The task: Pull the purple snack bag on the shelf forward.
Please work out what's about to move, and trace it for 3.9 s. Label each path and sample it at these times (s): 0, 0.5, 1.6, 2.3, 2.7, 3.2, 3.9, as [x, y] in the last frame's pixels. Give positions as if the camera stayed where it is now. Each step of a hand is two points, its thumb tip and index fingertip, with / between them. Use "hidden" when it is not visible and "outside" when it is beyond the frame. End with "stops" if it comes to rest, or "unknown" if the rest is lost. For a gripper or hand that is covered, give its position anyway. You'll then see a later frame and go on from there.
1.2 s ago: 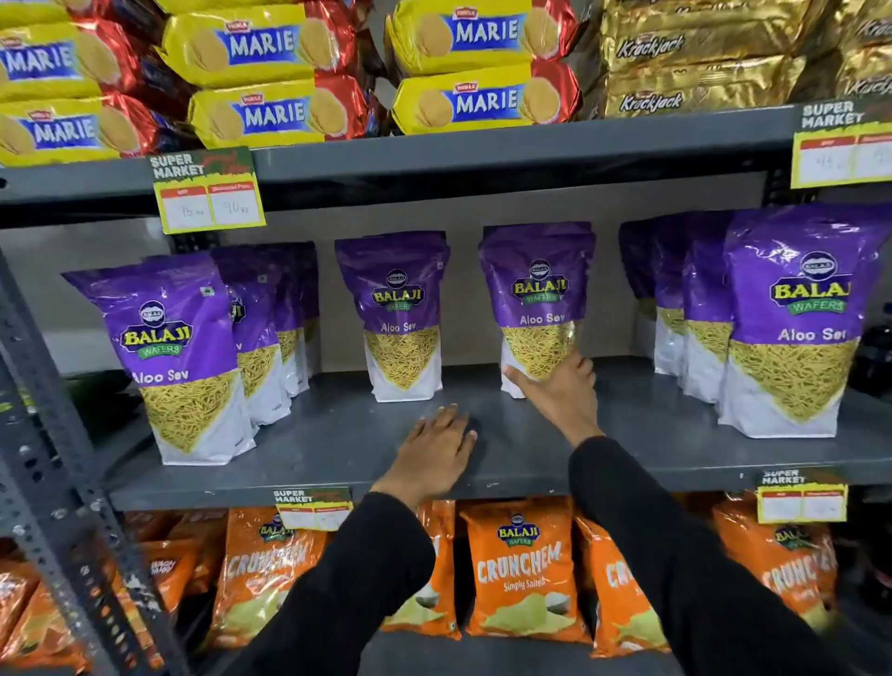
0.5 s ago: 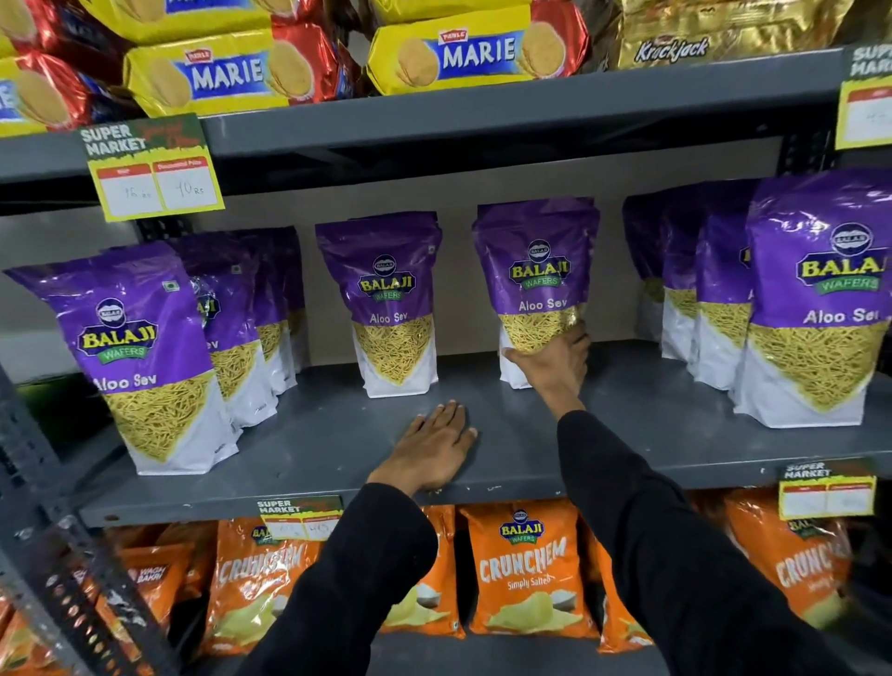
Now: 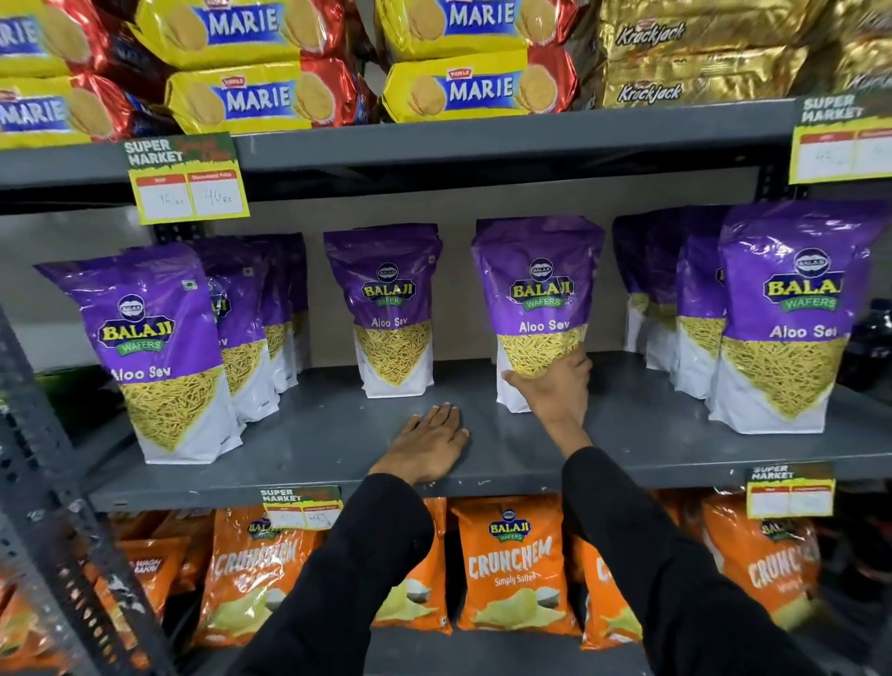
purple Balaji Aloo Sev bag: [539, 312] [560, 333] [568, 339] [560, 324] stops
right hand: [500, 376]/[573, 354] [513, 402]/[613, 371] [522, 418]/[626, 379] [519, 398]/[603, 366] stops

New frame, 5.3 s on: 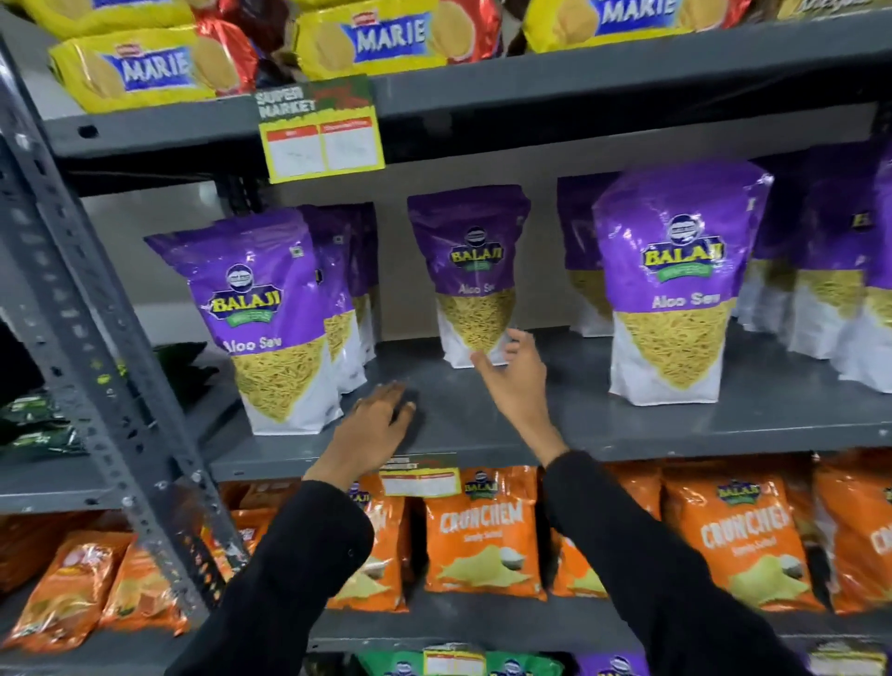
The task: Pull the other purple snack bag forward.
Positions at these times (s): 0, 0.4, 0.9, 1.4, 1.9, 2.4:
purple Balaji Aloo Sev bag: [474, 277] [473, 277] [472, 279] [469, 294] [465, 303] [469, 303]
right hand: [472, 357]/[499, 340] [437, 334]/[525, 313] [439, 342]/[514, 320] [427, 368]/[512, 335] [422, 382]/[515, 349] [426, 379]/[523, 348]

